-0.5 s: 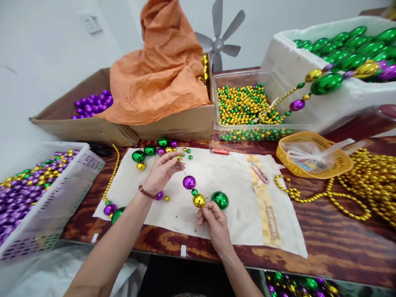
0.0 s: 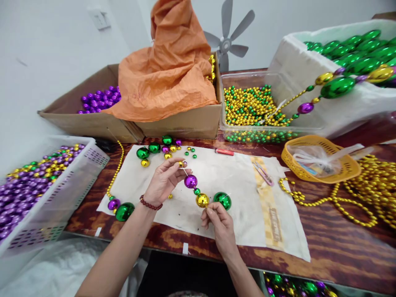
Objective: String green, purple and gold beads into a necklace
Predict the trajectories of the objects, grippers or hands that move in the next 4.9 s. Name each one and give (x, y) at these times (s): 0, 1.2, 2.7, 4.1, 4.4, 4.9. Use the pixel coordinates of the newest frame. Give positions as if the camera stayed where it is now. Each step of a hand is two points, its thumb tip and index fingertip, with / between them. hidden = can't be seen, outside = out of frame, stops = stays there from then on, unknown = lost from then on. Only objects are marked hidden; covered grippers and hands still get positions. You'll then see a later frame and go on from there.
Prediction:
long beading needle: (187, 174) (246, 180) (228, 168) (265, 177) (263, 181) (320, 208)
green, purple and gold bead necklace: (168, 198) (174, 206) (174, 218) (188, 211) (187, 213) (163, 216)
small gold bead: (181, 164) (260, 158) (233, 147) hidden hidden hidden
left hand: (181, 165)/(182, 161) (266, 150)/(266, 155) (234, 141)/(240, 142) (247, 187)/(245, 191) (244, 188)/(242, 192) (232, 198)/(232, 199)
right hand: (208, 207)/(207, 214) (237, 204)/(235, 212) (222, 189)/(221, 194) (275, 171)/(272, 176) (265, 175)/(260, 179) (335, 189)/(348, 202)

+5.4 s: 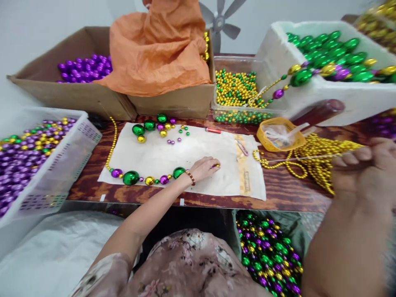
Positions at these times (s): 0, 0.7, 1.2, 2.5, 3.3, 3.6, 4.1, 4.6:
long beading needle: (341, 133) outside hidden (183, 140) (182, 144) (182, 144) (185, 141) (193, 141)
green, purple and gold bead necklace: (163, 179) (162, 177) (156, 182) (166, 180) stops
large green oval bead: (139, 130) (139, 130) (139, 130) (153, 122) (163, 118) (166, 116) (175, 120) (187, 130)
left hand: (219, 167)/(220, 168) (219, 171)/(221, 172) (219, 170)/(220, 172) (147, 113)/(152, 114) (158, 110)/(162, 110) (161, 109)/(164, 107) (173, 116)/(174, 110) (188, 127)/(188, 123)

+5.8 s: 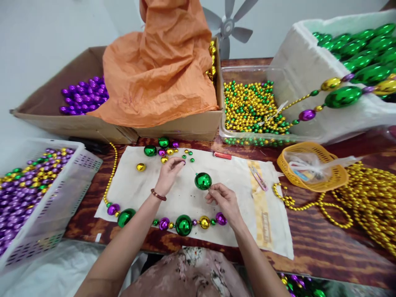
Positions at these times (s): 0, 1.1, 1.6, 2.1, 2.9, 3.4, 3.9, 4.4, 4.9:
long beading needle: (203, 181) (199, 181) (196, 169) (189, 169) (191, 143) (241, 104) (267, 69) hidden (185, 43)
green, purple and gold bead necklace: (165, 224) (165, 224) (165, 224) (165, 224) (165, 224) (183, 224) (186, 226) (184, 229) (182, 223)
large green oval bead: (203, 181) (200, 184) (202, 187) (202, 187) (203, 192) (224, 199) (231, 204) (231, 211) (231, 211)
small purple bead: (183, 163) (191, 174) hidden hidden hidden (226, 189) (224, 191) (222, 194) (220, 196)
left hand: (183, 163)/(184, 162) (191, 169)/(192, 168) (198, 170)/(200, 169) (182, 154)/(183, 155) (200, 174)/(202, 169) (218, 197)/(225, 186) (228, 192)/(231, 190) (226, 193)/(227, 193) (213, 191)/(213, 186)
right hand: (210, 189)/(209, 193) (207, 190)/(207, 193) (197, 174)/(195, 172) (196, 180)/(193, 184) (202, 166)/(201, 173) (236, 142)/(230, 153) (251, 105)/(243, 123) (258, 36)/(247, 71) (194, 111)/(189, 121)

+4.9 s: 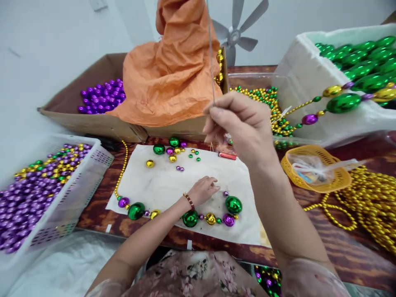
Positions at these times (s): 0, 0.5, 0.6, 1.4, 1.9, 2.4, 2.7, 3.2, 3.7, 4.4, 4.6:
long beading needle: (211, 58) (196, 144) (194, 157) (188, 174) (193, 180) (195, 178) (192, 180) (191, 180) (190, 178) (209, 159) (208, 165)
round gold bead: (173, 158) (172, 157) (172, 157) (175, 162) (173, 164) (185, 164) (178, 156) (178, 157) (182, 162) (210, 170) (210, 174)
left hand: (218, 188)/(218, 184) (175, 159)/(170, 155) (176, 160)/(171, 155) (174, 162)/(176, 157) (172, 162)/(172, 158) (182, 162)/(182, 157) (176, 155)/(178, 151) (175, 154)/(178, 151) (180, 161)/(182, 156) (200, 161)/(202, 164) (198, 158)/(200, 157)
right hand: (212, 109)/(207, 117) (196, 170)/(194, 169) (196, 176)/(194, 177) (195, 187)/(191, 187) (199, 191)/(194, 188) (201, 193)/(195, 192) (202, 195)/(196, 196) (200, 194)/(195, 196) (198, 191)/(192, 192) (209, 183)/(206, 180) (210, 184)/(206, 185)

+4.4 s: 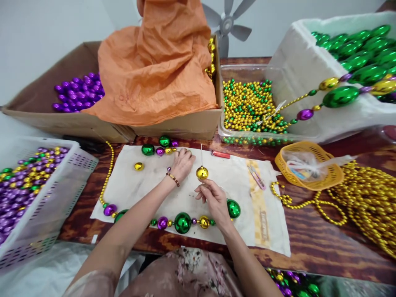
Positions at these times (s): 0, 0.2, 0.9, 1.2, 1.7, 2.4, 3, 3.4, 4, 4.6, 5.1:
long beading needle: (202, 159) (201, 166) (186, 174) (188, 177) (187, 169) (183, 175) (180, 176) (183, 177) (187, 175) (195, 171) (191, 171)
round gold bead: (202, 173) (202, 177) (193, 184) (192, 184) (195, 183) (191, 186) (189, 188) (187, 183) (192, 184) (199, 182) (198, 183)
small green bead: hidden hidden (172, 157) (184, 172) (190, 174) (185, 178) (182, 181) (182, 175) (188, 176) (196, 173) (193, 174)
round purple bead: (160, 151) (160, 151) (160, 151) (160, 151) (162, 150) (168, 161) (166, 159) (177, 168) (183, 168) (193, 165) (188, 166)
left hand: (193, 161)/(195, 163) (191, 158)/(193, 157) (172, 154)/(174, 151) (178, 162)/(179, 156) (161, 154)/(163, 149) (166, 157)/(168, 153) (163, 155)/(166, 155) (173, 164)/(176, 159) (175, 158)/(181, 155) (178, 150)/(182, 154) (174, 148)/(175, 148)
right hand: (202, 186)/(198, 183) (203, 187)/(199, 188) (199, 192)/(195, 194) (197, 190)/(195, 193) (199, 189)/(197, 193) (196, 194)/(194, 198) (194, 196)/(192, 200) (191, 192)/(189, 195) (195, 191)/(194, 194) (201, 189)/(200, 192) (201, 190)/(200, 194)

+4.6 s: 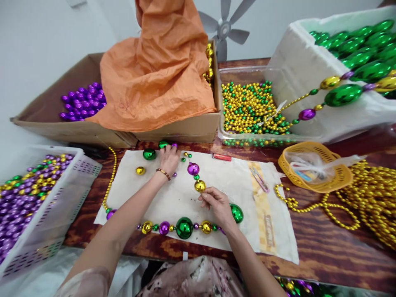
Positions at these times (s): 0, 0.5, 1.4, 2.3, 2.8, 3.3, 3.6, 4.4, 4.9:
long beading needle: (196, 175) (191, 175) (185, 180) (178, 174) (185, 177) (150, 79) (141, 63) (187, 164) (179, 182)
round gold bead: (200, 186) (198, 187) (193, 192) (193, 199) (189, 205) (206, 201) (208, 205) hidden hidden
small green bead: (197, 177) (194, 178) (187, 184) hidden hidden hidden hidden hidden hidden
round purple bead: (193, 169) (189, 170) (181, 177) (185, 188) (195, 190) (202, 191) (202, 193) (200, 189) (198, 186)
small gold bead: (174, 155) (174, 155) (169, 162) (183, 183) (192, 185) (198, 186) (201, 185) (189, 182) (189, 182)
large green oval bead: (149, 154) (149, 154) (149, 154) (149, 154) (149, 154) (149, 154) (149, 154) (145, 149) (159, 168)
left hand: (178, 154)/(183, 158) (174, 152)/(175, 152) (170, 161)/(170, 157) (180, 171)/(180, 169) (170, 172)/(171, 169) (206, 196)/(204, 178) (210, 200)/(207, 190) (148, 161)/(155, 150) (153, 164)/(158, 158)
right hand: (202, 193)/(201, 196) (202, 194)/(201, 198) (199, 199)/(199, 203) (209, 193)/(205, 192) (192, 181)/(189, 184) (180, 146)/(178, 158) (167, 142)/(161, 150) (190, 189)/(185, 187) (189, 200)/(186, 200)

